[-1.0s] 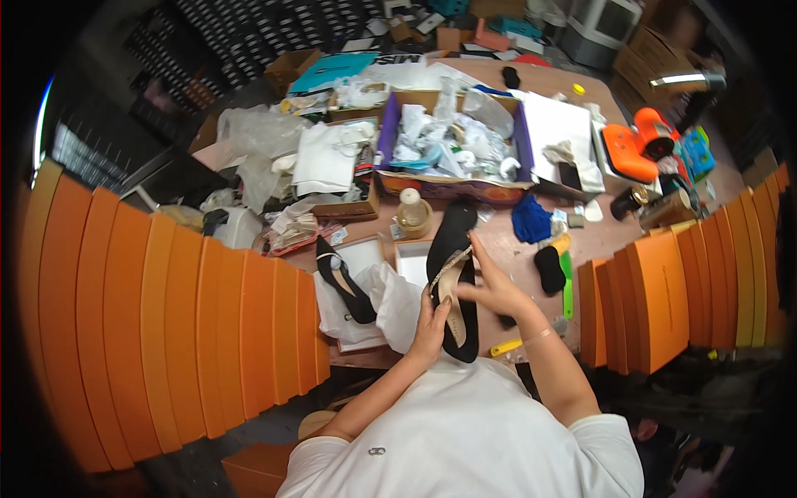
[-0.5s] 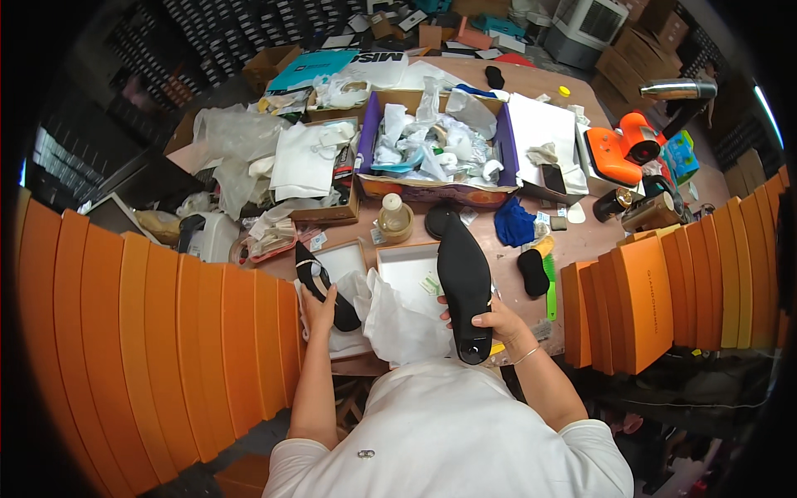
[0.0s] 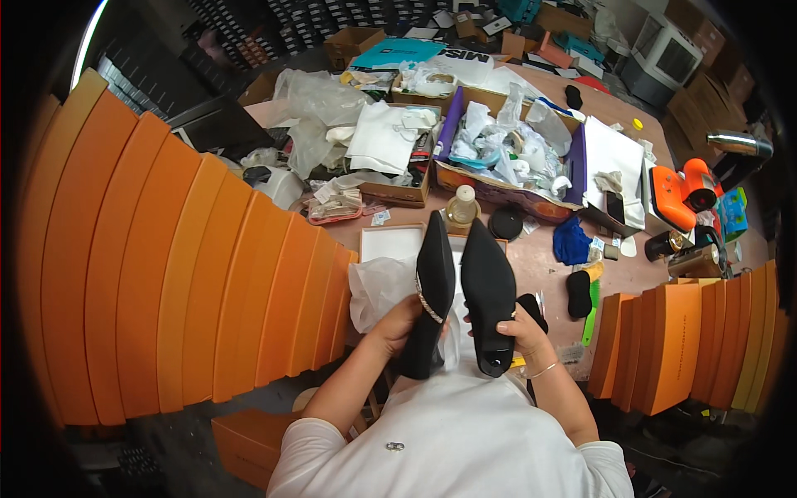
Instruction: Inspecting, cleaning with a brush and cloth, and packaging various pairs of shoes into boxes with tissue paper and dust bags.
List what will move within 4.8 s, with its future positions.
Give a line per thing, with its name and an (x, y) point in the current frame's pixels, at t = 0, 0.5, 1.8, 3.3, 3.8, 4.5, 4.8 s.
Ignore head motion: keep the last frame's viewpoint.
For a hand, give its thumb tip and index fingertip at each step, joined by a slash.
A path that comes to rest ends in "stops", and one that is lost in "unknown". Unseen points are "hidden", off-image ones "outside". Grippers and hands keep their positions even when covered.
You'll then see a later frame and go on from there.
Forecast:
black pointed slingback shoe: (488, 294) (502, 303) (472, 285) stops
black pointed slingback shoe: (430, 294) (428, 297) (434, 286) (435, 320) (414, 308) (399, 263) (395, 255)
black polishing cloth: (533, 311) (533, 311) (509, 208) (508, 248) (415, 337) (449, 309) (465, 319)
left hand: (429, 299)/(440, 298) (432, 290)/(443, 288) (419, 256)/(459, 275) (441, 290)/(461, 322) (408, 292)/(438, 294) (386, 253)/(415, 266) (373, 253)/(414, 258)
right hand: (499, 327)/(477, 306) (486, 329)/(480, 312) (510, 226)/(510, 210) (489, 288)/(481, 262) (420, 360)/(402, 349) (459, 340)/(443, 320) (467, 339)/(455, 322)

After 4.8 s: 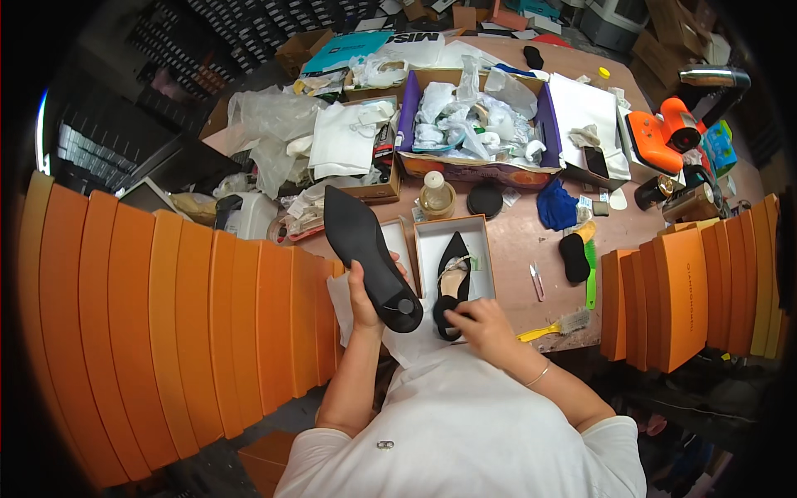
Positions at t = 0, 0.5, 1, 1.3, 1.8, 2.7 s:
black pointed slingback shoe: (370, 258) (364, 255) (381, 270) (365, 257) (375, 260) (374, 247)
black polishing cloth: (447, 315) (463, 295) (426, 303) (463, 282) (426, 301) (443, 330)
left hand: (348, 260)/(393, 256) (353, 240)/(382, 246) (360, 249)/(385, 256) (349, 238)/(378, 245) (363, 246)/(387, 253) (401, 267)/(390, 251)
right hand: (463, 327)/(446, 313) (473, 314)/(464, 292) (437, 327)/(426, 312) (467, 295)/(464, 274) (439, 322)/(425, 306) (423, 316)/(419, 288)

